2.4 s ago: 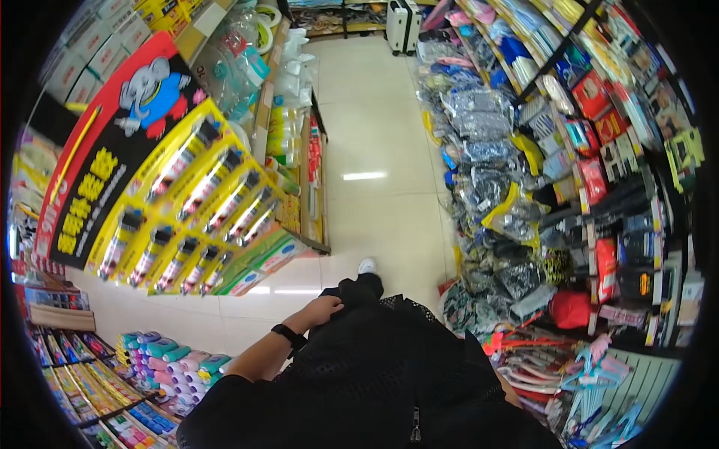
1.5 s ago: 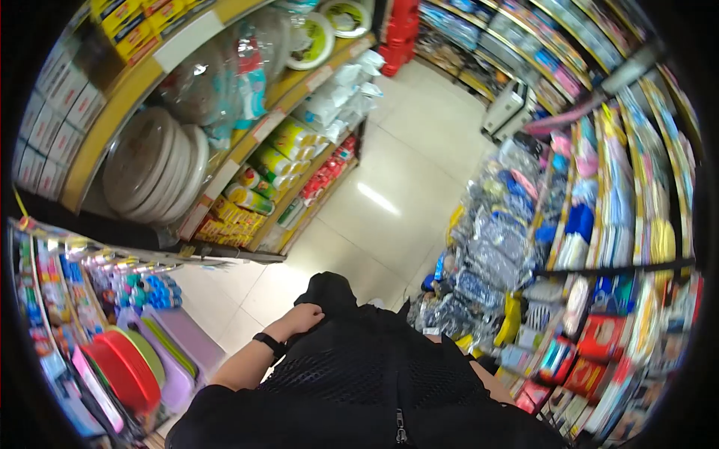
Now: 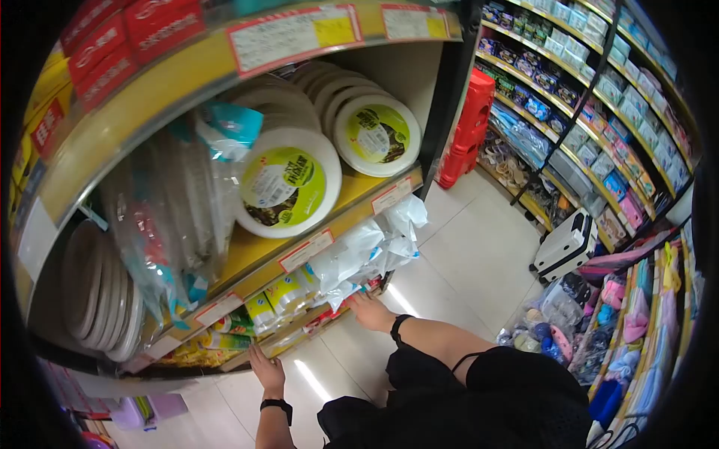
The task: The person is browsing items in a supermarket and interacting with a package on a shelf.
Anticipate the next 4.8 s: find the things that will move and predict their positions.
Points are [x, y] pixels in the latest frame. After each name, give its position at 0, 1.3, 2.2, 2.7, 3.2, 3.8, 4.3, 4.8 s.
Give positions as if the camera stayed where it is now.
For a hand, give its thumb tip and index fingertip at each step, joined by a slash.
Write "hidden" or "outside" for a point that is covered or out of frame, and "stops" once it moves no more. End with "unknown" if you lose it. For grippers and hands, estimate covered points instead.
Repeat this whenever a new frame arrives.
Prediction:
left hand: [275, 360]/[255, 345] [278, 341]/[264, 340] [277, 340]/[263, 338] unknown
right hand: [360, 313]/[351, 299] [346, 305]/[342, 295] stops

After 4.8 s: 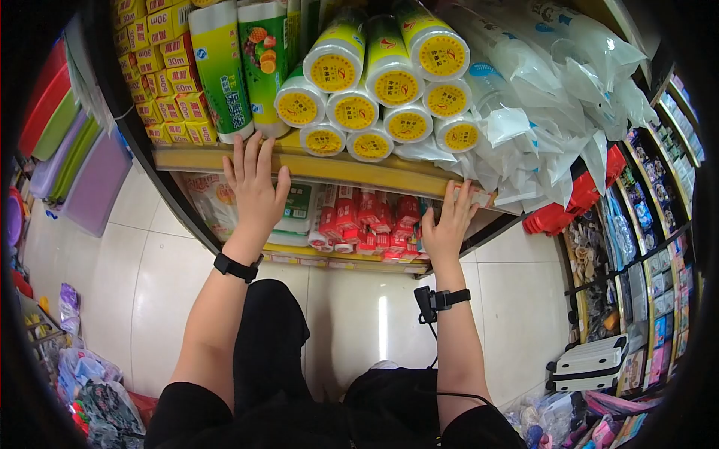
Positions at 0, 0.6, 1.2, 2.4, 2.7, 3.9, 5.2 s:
right hand: [435, 210]/[452, 182] [450, 212]/[463, 182] [531, 361]/[524, 347] [323, 150]/[332, 166] [59, 176]/[80, 187] [51, 120]/[58, 124] unknown

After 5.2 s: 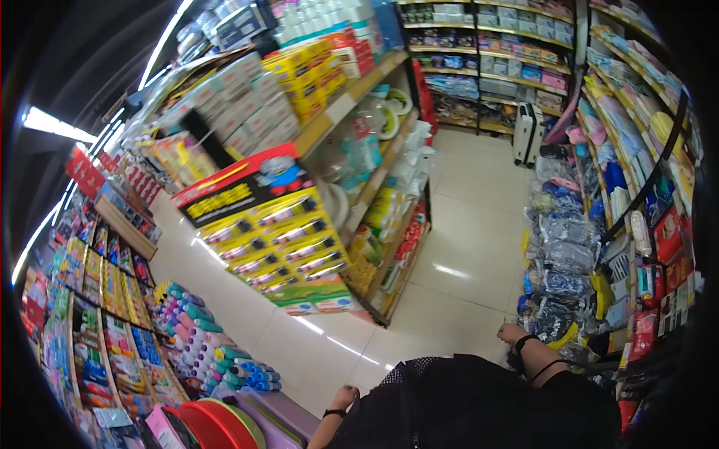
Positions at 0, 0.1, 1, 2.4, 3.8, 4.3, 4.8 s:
left hand: [354, 389]/[354, 392] [368, 365]/[368, 367] [429, 221]/[426, 225] [444, 189]/[441, 191] [456, 121]/[457, 126] [501, 166]/[504, 172] [527, 203]/[529, 208]
right hand: [498, 335]/[500, 336] [510, 329]/[512, 329] [543, 233]/[542, 235] [517, 134]/[519, 138] [486, 106]/[487, 109] [464, 112]/[465, 115] [457, 140]/[455, 143]

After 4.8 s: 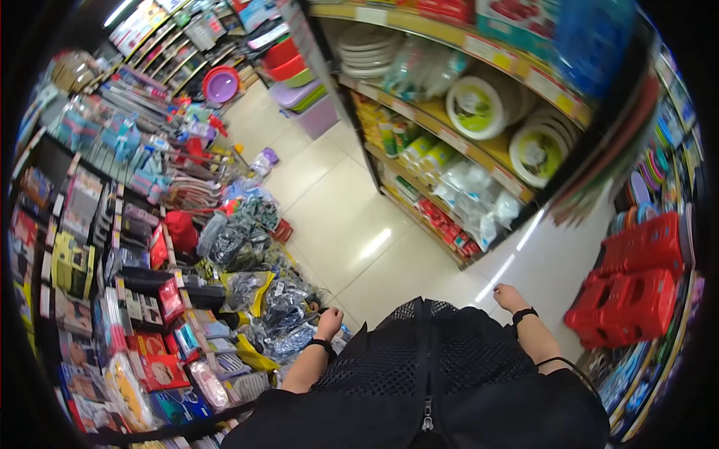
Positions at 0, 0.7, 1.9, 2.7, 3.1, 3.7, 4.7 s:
pink flat plastic package with white label: [268, 36] [268, 36] [268, 36] [268, 36] [268, 36] [273, 32] [285, 40]
left hand: [342, 312]/[340, 314] [328, 325]/[330, 331] [253, 219]/[255, 225] [238, 173]/[240, 178] [238, 126]/[238, 130] [254, 42]/[254, 41] [272, 34]/[270, 30]
right hand: [496, 293]/[496, 290] [394, 206]/[395, 206] [325, 153]/[330, 155] [314, 114]/[318, 117] [310, 97]/[313, 100] [332, 77]/[334, 81] [284, 31]/[285, 29]

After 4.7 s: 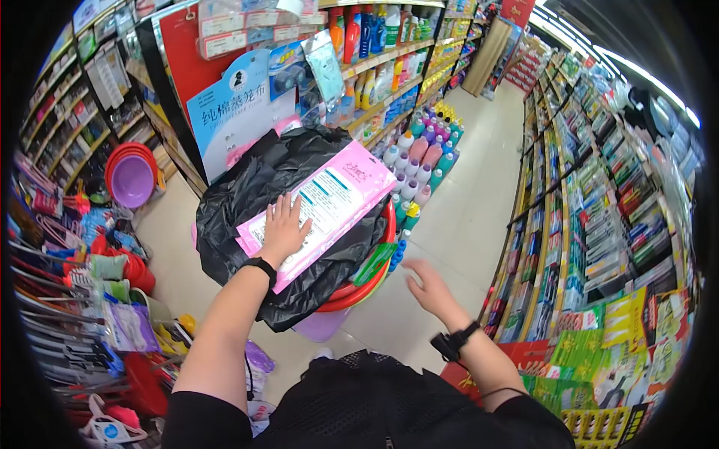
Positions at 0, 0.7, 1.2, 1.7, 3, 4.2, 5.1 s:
right hand: [410, 281]/[408, 268] [324, 220]/[333, 189] unknown

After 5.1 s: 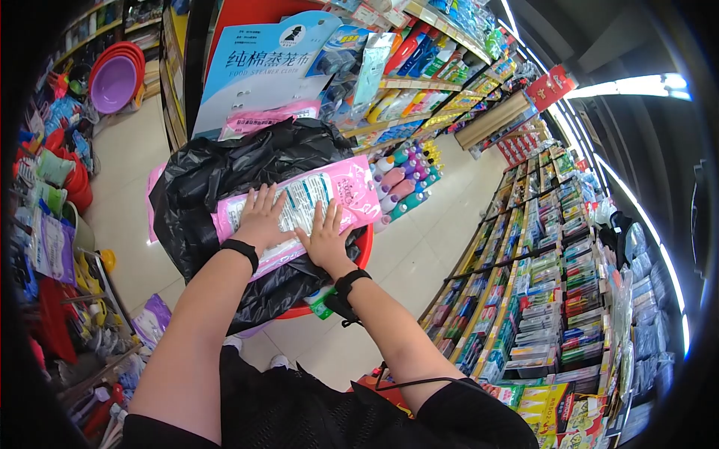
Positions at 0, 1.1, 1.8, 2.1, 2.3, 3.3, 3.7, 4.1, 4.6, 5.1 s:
pink flat plastic package with white label: [297, 212] hidden [298, 208] [300, 208] [300, 207] [301, 210] [301, 212] [310, 210] [322, 211] [326, 210]

